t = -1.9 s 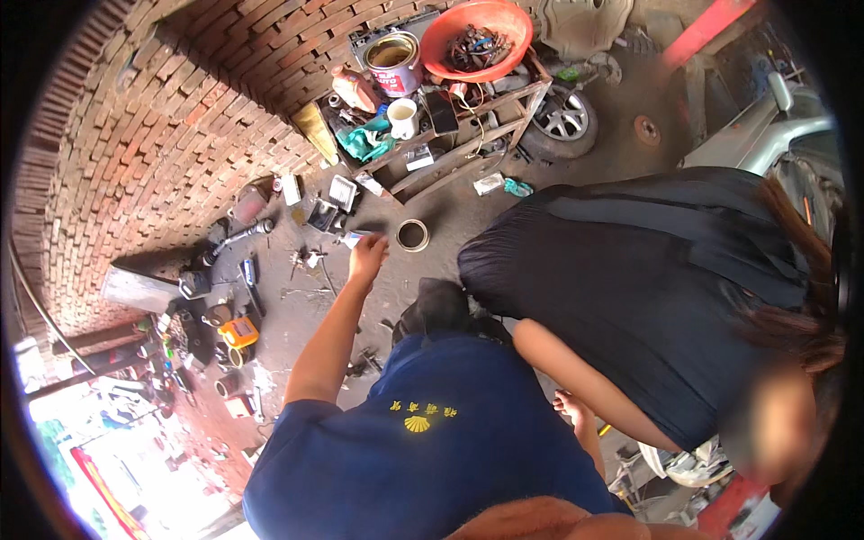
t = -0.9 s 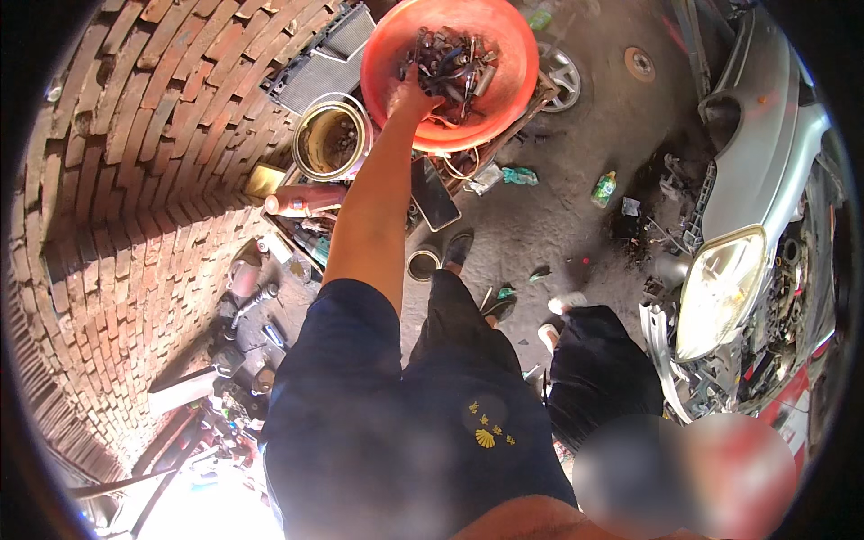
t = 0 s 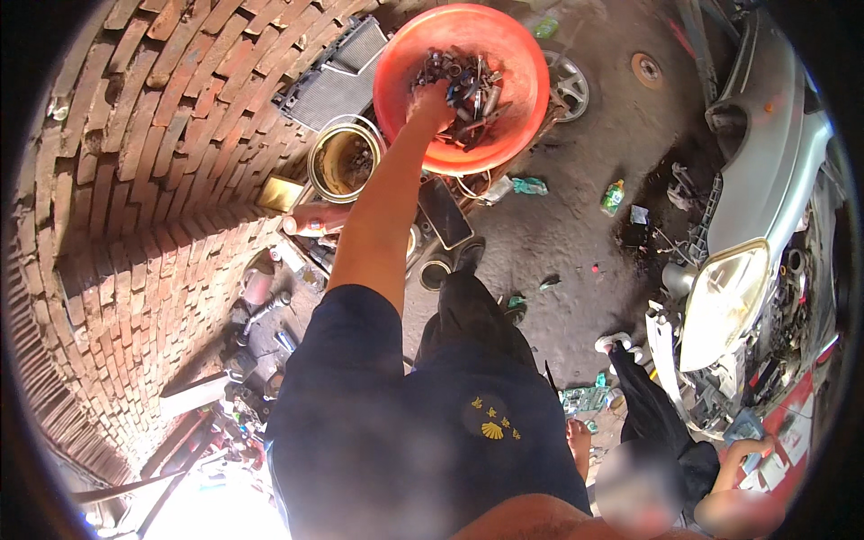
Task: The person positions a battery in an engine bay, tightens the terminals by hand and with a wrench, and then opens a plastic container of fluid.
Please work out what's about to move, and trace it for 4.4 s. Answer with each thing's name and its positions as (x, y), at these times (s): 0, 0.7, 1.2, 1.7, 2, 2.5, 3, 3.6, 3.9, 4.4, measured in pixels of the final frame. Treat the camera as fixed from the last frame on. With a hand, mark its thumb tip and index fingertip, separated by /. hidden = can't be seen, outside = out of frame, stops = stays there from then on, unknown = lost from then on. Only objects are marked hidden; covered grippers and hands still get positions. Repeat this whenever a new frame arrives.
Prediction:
grey plastic fluid jug: (744, 429) (744, 429) (744, 429) (744, 429) (744, 429) (744, 429) (744, 429) (744, 429) (744, 429) (687, 455)
left hand: (450, 108)/(444, 82) (412, 54)/(409, 54) (439, 72)/(446, 59) (621, 365)/(618, 363) (657, 401)/(652, 393) (661, 416)/(657, 414) (678, 414)/(676, 410) (690, 421)/(690, 419) (712, 429)/(715, 427) (697, 499)/(697, 504)
right hand: (570, 419)/(567, 420) (570, 413)/(568, 416) (555, 418)/(556, 418) (545, 408)/(542, 408) (570, 413)/(566, 410) (563, 422)/(555, 420) (504, 415)/(498, 407) (607, 445)/(603, 442) (674, 454)/(676, 461) (674, 474)/(658, 489)

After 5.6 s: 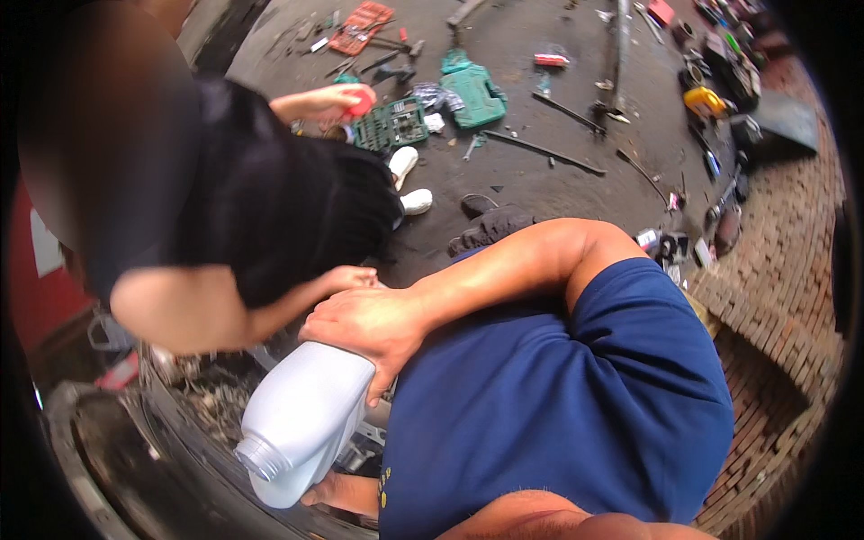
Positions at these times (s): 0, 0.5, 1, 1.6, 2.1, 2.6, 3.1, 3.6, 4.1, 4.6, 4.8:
grey plastic fluid jug: (308, 416) (343, 442) (303, 455) (242, 412) (272, 410) (281, 405) (269, 406) (240, 415) (225, 388) (232, 398) (231, 396)
left hand: (302, 432)/(253, 385) (356, 516)/(318, 468) (356, 526)/(317, 500) (300, 477)/(296, 463) (339, 484)/(303, 459) (301, 458)/(301, 442) (296, 436)/(292, 434) (273, 419)/(276, 416) (238, 405)/(239, 419) (242, 415)/(245, 425) (244, 409)/(244, 423)
right hand: (379, 398)/(308, 340) (372, 415)/(310, 389) (291, 415)/(242, 424) (234, 367)/(223, 387) (225, 371)/(216, 350) (226, 359)/(221, 350) (218, 356)/(205, 346) (194, 425)/(184, 413) (196, 403)/(184, 412) (179, 400)/(178, 409) (181, 407)/(176, 413)

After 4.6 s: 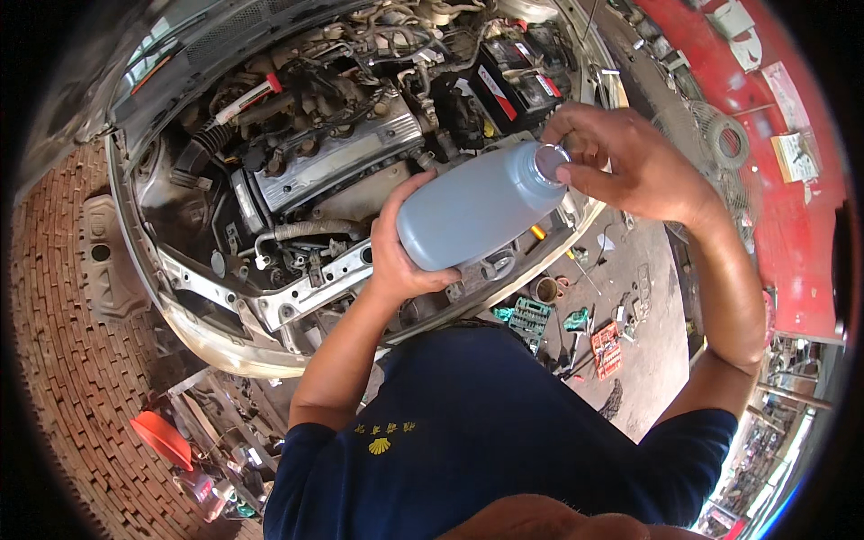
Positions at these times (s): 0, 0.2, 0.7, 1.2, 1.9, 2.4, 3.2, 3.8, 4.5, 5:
grey plastic fluid jug: (479, 207) (484, 210) (475, 202) (498, 210) (505, 200) (489, 215) (334, 251) (409, 219) (432, 215) (415, 225)
ratchet wrench with extension: (606, 92) (606, 92) (606, 92) (606, 92) (606, 92) (606, 92) (606, 92) (606, 92) (603, 95) (615, 125)
left hand: (469, 286)/(424, 171) (472, 291)/(428, 173) (454, 268)/(409, 175) (491, 246)/(473, 180) (501, 239)/(487, 195) (519, 268)/(436, 181) (314, 292)/(276, 234) (415, 216)/(350, 158) (413, 208)/(369, 171) (437, 230)/(343, 179)
right hand: (575, 176)/(566, 143) (568, 167)/(569, 138) (551, 141)/(551, 122) (553, 169)/(561, 144) (560, 169)/(565, 154) (555, 182)/(546, 128) (366, 232)/(391, 184) (410, 256)/(411, 162) (599, 116)/(604, 105) (628, 164)/(615, 122)

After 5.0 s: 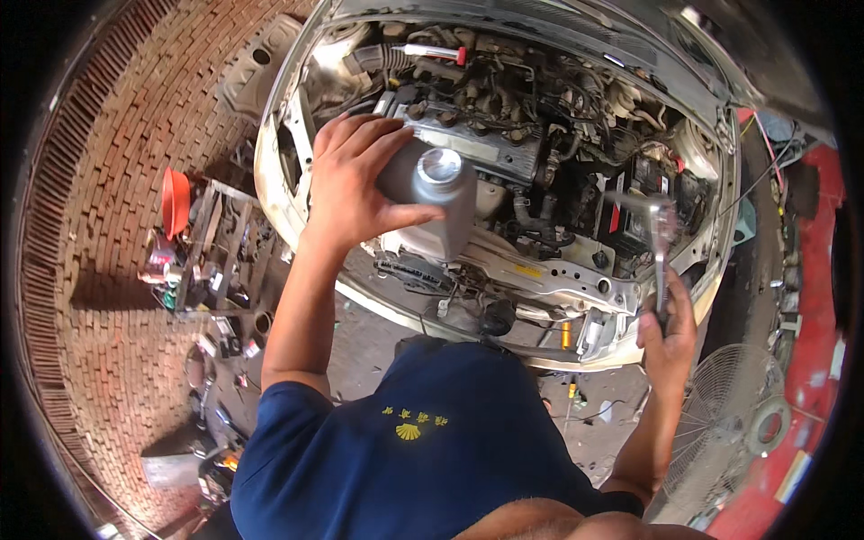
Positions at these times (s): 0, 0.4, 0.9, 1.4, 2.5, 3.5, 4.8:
grey plastic fluid jug: (429, 196) (422, 195) (421, 195) (423, 197) (417, 198) (407, 199) (409, 198)
ratchet wrench with extension: (660, 267) (603, 179) (599, 178) (670, 191) (706, 276) hidden hidden
left hand: (442, 213)/(410, 131) (449, 213)/(409, 137) (451, 215)/(409, 137) (454, 226)/(414, 146) (370, 142)/(368, 128) (401, 142)/(386, 127) (398, 140)/(385, 129)
right hand: (647, 310)/(665, 269) (624, 258)/(634, 162) (605, 257)/(609, 174) (638, 269)/(660, 197) (692, 275)/(707, 275) (464, 188)/(448, 178) (531, 286)/(533, 284)

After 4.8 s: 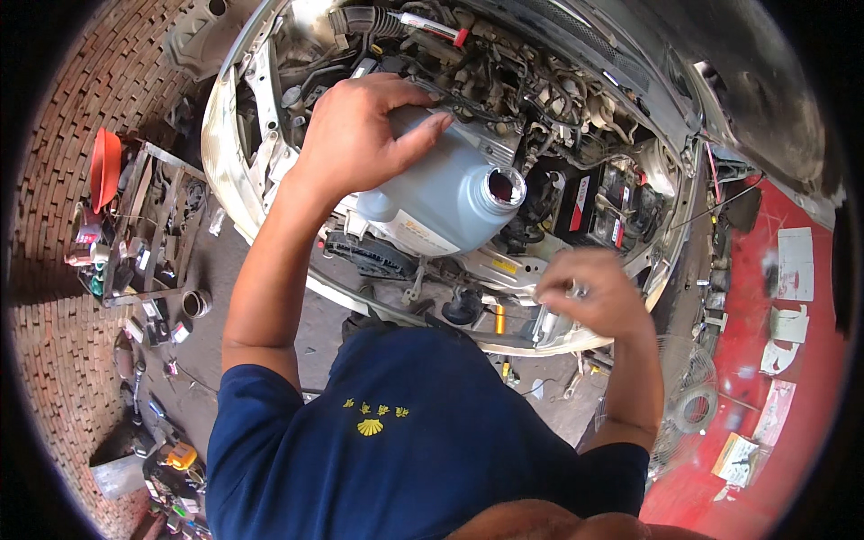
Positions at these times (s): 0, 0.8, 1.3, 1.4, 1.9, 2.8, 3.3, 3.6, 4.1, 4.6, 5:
right hand: (548, 297)/(547, 295) (522, 184)/(518, 161) (529, 168)/(537, 158) (547, 170)/(557, 165) (523, 181)/(516, 168) (517, 183)/(533, 171) (528, 187)/(544, 181) (524, 186)/(537, 181) (543, 282)/(543, 273) (538, 309)/(542, 290) (515, 192)/(558, 195)

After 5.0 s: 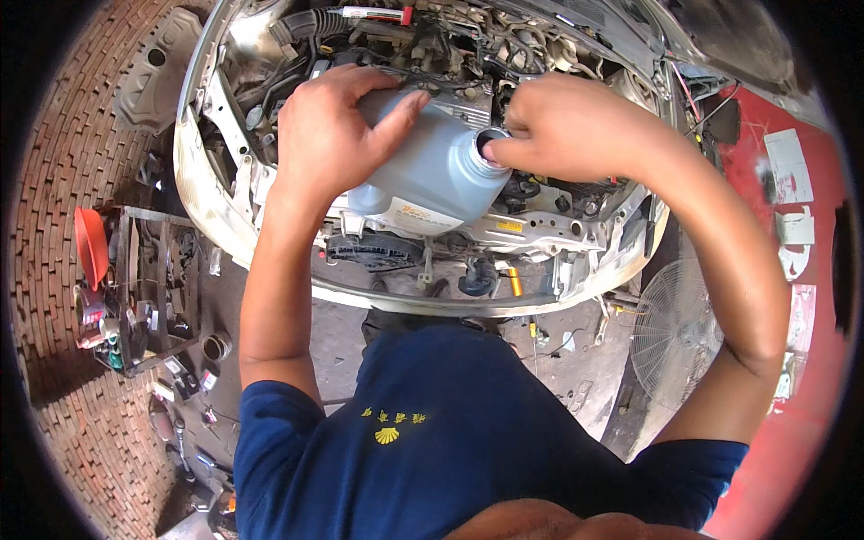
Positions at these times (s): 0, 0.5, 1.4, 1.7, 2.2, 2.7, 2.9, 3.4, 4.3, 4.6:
grey plastic fluid jug: (425, 167) (431, 172) (424, 164) (425, 167) (417, 165) (426, 167) (431, 166) (409, 164) (401, 176) (407, 168)
left hand: (416, 100)/(388, 83) (420, 109)/(391, 90) (415, 102)/(388, 88) (401, 110)/(385, 98) (400, 103)/(386, 92) (409, 112)/(389, 99) (408, 111)/(388, 97) (382, 105)/(367, 89) (318, 148)/(387, 126) (336, 142)/(405, 128)
right hand: (500, 148)/(543, 141) (511, 152)/(533, 184) (484, 182)/(497, 166) (485, 207)/(491, 187) (478, 200)/(494, 151) (479, 198)/(494, 195) (499, 186)/(534, 189) (488, 143)/(476, 168) (422, 276)/(419, 283) (395, 268)/(399, 256)

